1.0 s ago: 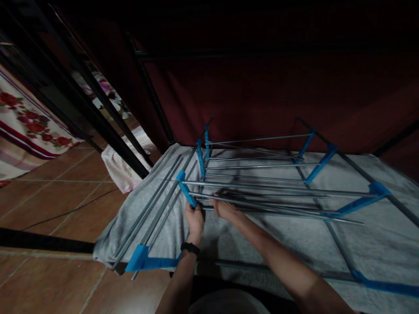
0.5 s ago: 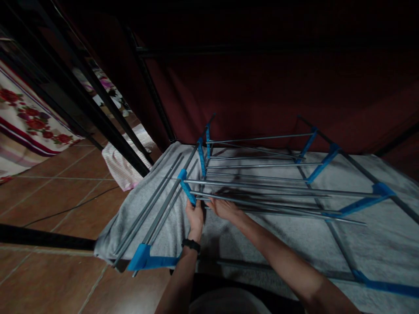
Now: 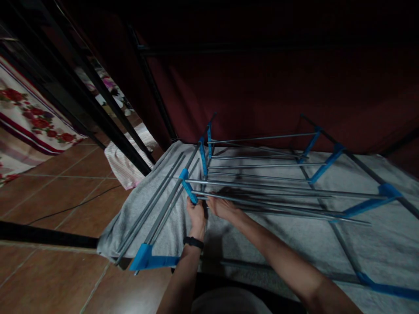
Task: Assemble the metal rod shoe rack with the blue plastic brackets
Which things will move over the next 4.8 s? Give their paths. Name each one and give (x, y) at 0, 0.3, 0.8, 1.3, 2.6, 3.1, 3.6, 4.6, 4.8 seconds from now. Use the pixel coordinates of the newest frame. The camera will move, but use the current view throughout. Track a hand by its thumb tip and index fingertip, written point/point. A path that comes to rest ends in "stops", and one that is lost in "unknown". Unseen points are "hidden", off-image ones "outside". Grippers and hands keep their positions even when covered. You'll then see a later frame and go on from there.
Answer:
metal rod shoe rack with blue brackets: (270, 187) (270, 186) (270, 188) (270, 186) (265, 184) (258, 183) (257, 184) (262, 187) (263, 187)
thin metal rod: (264, 212) (264, 211) (265, 212) (265, 211) (262, 210) (262, 207) (256, 209) (261, 208) (261, 209)
right hand: (207, 202)/(205, 199) (199, 202)/(196, 198) (194, 202)/(196, 199) (195, 202)/(198, 200) (198, 206)/(199, 206) (207, 210)/(204, 200) (321, 230)/(317, 220) (262, 213)/(254, 207) (264, 216)/(257, 210)

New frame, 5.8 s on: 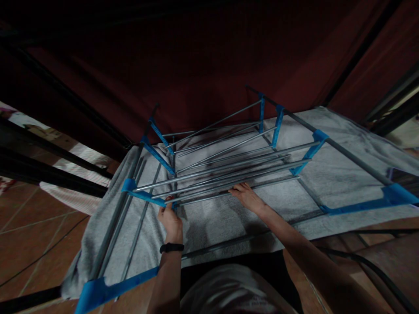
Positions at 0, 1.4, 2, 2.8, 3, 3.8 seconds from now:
metal rod shoe rack with blue brackets: (225, 169) (223, 168) (223, 168) (217, 168) stops
thin metal rod: (232, 190) (228, 192) (226, 192) (222, 190) (221, 190) (219, 192)
left hand: (173, 200)/(170, 201) (180, 212)/(174, 208) (213, 196)/(217, 194) (212, 193)/(212, 181) (211, 192)/(210, 180) (210, 196)/(215, 192)
right hand: (235, 196)/(228, 194) (230, 196)/(226, 195) (233, 197)/(226, 187) (297, 179)/(292, 175) (292, 180)/(288, 178) (289, 179)/(287, 179)

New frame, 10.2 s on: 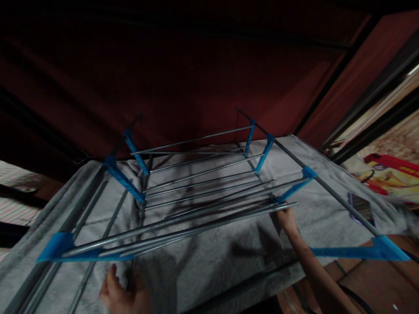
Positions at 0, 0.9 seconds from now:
right hand: (277, 206)/(274, 201) (259, 225)/(253, 212)

